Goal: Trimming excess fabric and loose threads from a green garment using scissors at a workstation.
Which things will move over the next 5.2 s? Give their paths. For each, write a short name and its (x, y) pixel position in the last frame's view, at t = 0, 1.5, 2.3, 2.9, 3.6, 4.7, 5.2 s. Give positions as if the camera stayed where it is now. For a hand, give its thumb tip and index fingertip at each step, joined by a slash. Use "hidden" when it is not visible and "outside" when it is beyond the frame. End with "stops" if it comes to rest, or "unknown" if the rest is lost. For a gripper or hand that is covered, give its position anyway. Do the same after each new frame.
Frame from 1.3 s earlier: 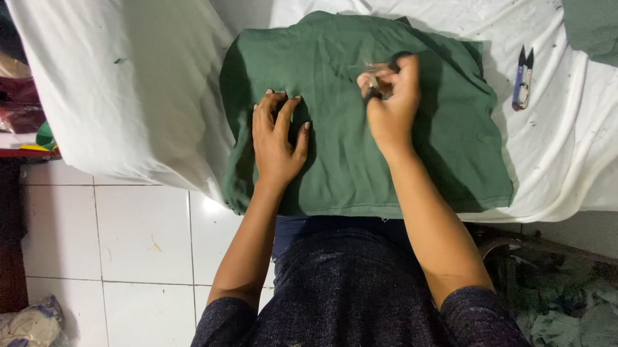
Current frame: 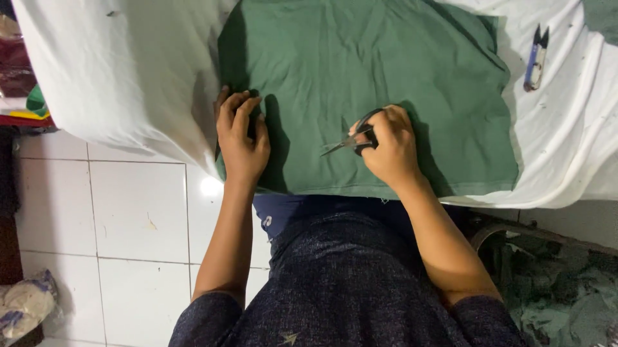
green garment: (362, 96) (361, 82) (375, 67) (367, 73) (362, 61) (357, 34) (360, 26)
black-handled scissors: (353, 140) (574, 118) (540, 103) (392, 147) (409, 103) (402, 107) (430, 62)
left hand: (255, 112)/(257, 99) (225, 117)/(201, 37) (238, 97)/(222, 55) (312, 154)/(321, 118) (330, 118)/(330, 113) (344, 39)/(336, 32) (355, 30)/(327, 47)
right hand: (355, 132)/(363, 131) (548, 100)/(560, 78) (516, 117)/(554, 99) (395, 141)/(402, 136) (393, 108)/(411, 94) (407, 83)/(416, 80) (433, 64)/(438, 52)

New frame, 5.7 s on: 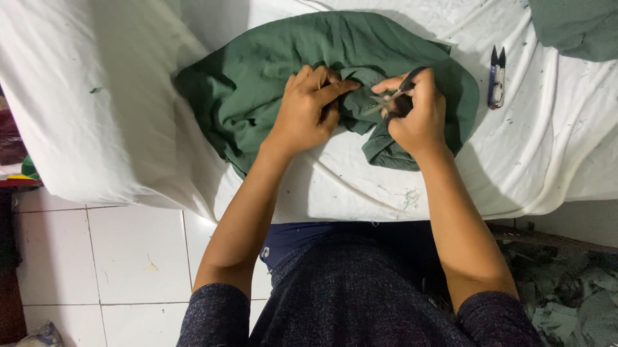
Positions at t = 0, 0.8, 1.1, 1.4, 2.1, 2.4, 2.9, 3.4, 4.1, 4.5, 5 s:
green garment: (333, 60) (330, 79) (329, 80) (329, 75) (325, 75) (327, 83) (327, 82) (326, 83) (327, 83) (325, 80) (330, 81)
black-handled scissors: (391, 98) (393, 176) (329, 163) (329, 208) (380, 141) (333, 180) (307, 166) (305, 191) (279, 167) (305, 189) (301, 156)
left hand: (329, 104)/(357, 83) (324, 195)/(318, 197) (294, 151)/(296, 143) (287, 137)/(287, 134) (263, 122)/(268, 124) (257, 119)/(265, 120) (258, 118)/(264, 119) (245, 124)/(247, 120) (243, 140)/(246, 139) (236, 129)/(244, 136) (246, 134)/(254, 140)
right hand: (393, 100)/(400, 91) (364, 171)/(384, 162) (339, 159)/(341, 147) (338, 204)/(334, 192) (356, 148)/(377, 138) (341, 180)/(345, 165) (306, 167)/(308, 157) (301, 204)/(300, 192) (287, 155)/(290, 154) (295, 204)/(298, 193) (287, 166)/(293, 153)

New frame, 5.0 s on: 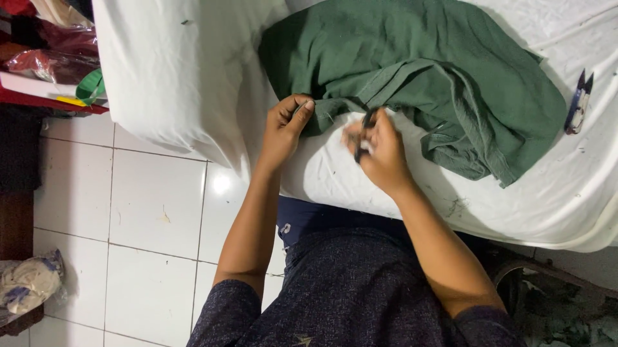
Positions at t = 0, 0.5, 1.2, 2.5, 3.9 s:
green garment: (413, 66) (412, 62) (417, 64) (427, 71) (407, 55)
black-handled scissors: (362, 137) (348, 144) (416, 151) (437, 136) (549, 157)
left hand: (311, 103)/(317, 111) (303, 104)/(315, 104) (296, 113)/(309, 114) (326, 81)/(306, 40) (349, 136)/(345, 120)
right hand: (344, 144)/(355, 132) (342, 142)/(350, 132) (396, 137)/(420, 127) (418, 148)/(463, 116) (520, 156)/(569, 147)

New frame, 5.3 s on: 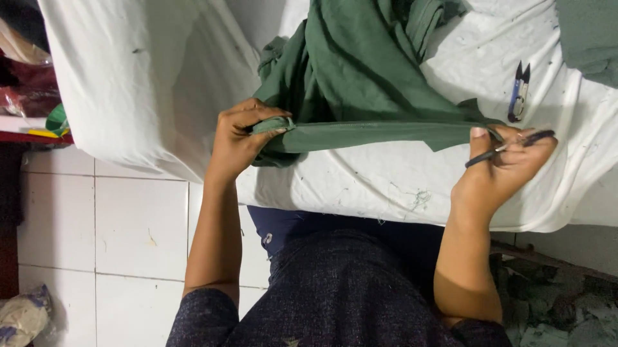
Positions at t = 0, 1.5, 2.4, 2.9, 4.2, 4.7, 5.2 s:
green garment: (362, 82) (353, 85) (351, 68) (237, 46) (357, 96) (362, 94) (366, 92)
black-handled scissors: (504, 147) (382, 178) (372, 127) outside (374, 186) (477, 147) (372, 159)
left hand: (285, 124)/(286, 115) (322, 116)/(324, 105) (257, 127)/(244, 103) (180, 96)/(174, 70) (295, 163)/(310, 135) (285, 118)/(287, 109) (297, 147)/(296, 149)
right hand: (485, 127)/(516, 144) (365, 191)/(375, 174) (387, 133)/(396, 107) outside (359, 186)/(379, 165) (459, 148)/(489, 142) (370, 156)/(380, 150)

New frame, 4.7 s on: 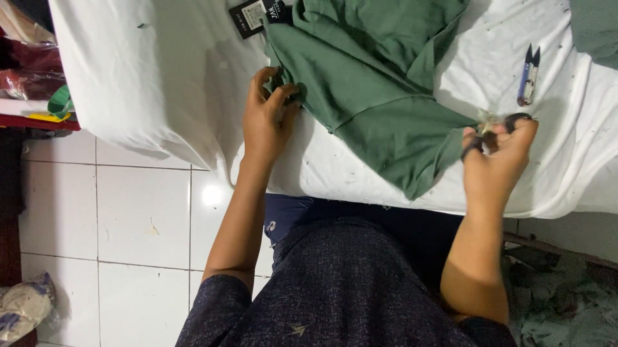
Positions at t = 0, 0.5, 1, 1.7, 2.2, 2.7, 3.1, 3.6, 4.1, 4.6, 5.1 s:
green garment: (372, 77) (377, 74) (386, 73) (381, 52) (385, 95) (380, 38) (342, 46) (346, 51) (340, 54) (343, 56) (337, 58)
black-handled scissors: (488, 131) (380, 144) (455, 150) (438, 148) (557, 215) (540, 16) (441, 94) (457, 143) (420, 101) (480, 155) (426, 94)
left hand: (293, 102)/(295, 92) (306, 129)/(305, 131) (292, 84)/(295, 42) (290, 45)/(286, 30) (230, 37)/outside outside (337, 89)/(328, 54) (277, 51)/(281, 57) (391, 165)/(382, 132) (367, 162)/(360, 163) (371, 168)/(360, 169)
right hand: (469, 133)/(500, 126) (378, 141)/(388, 135) (420, 154)/(461, 141) (433, 143)/(445, 127) (586, 192)/(587, 184) (498, 28)/outside (421, 111)/(463, 98) (438, 135)/(469, 129) (416, 108)/(441, 98) (459, 143)/(470, 142) (417, 100)/(440, 91)

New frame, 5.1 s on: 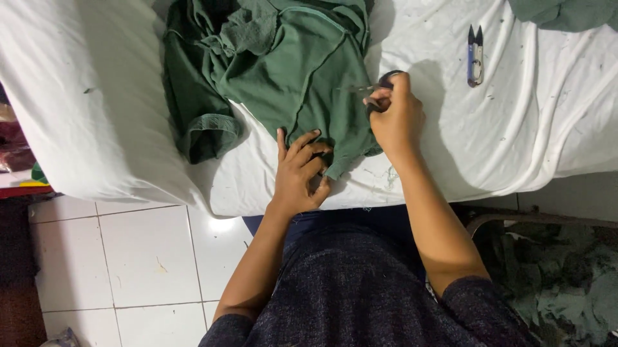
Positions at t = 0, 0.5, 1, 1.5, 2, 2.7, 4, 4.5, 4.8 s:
green garment: (275, 77) (272, 71) (275, 69) (277, 71) (278, 71) (273, 76) (289, 95) stops
black-handled scissors: (375, 92) (365, 88) (426, 114) (395, 134) (417, 169) (365, 86) (404, 156) (316, 123) (308, 109)
left hand: (331, 175)/(323, 177) (342, 109)/(351, 101) (358, 90)/(357, 88) (360, 164)/(347, 168) (347, 173)/(335, 150) (351, 190)/(342, 182) (294, 130)/(287, 139) (279, 134)/(271, 139) (279, 118)/(275, 117)
right hand: (369, 98)/(387, 87) (363, 100)/(386, 84) (399, 111)/(424, 107) (385, 142)/(403, 122) (394, 169)/(415, 160) (349, 99)/(372, 71) (385, 153)/(401, 144) (308, 120)/(314, 111) (306, 116)/(317, 104)

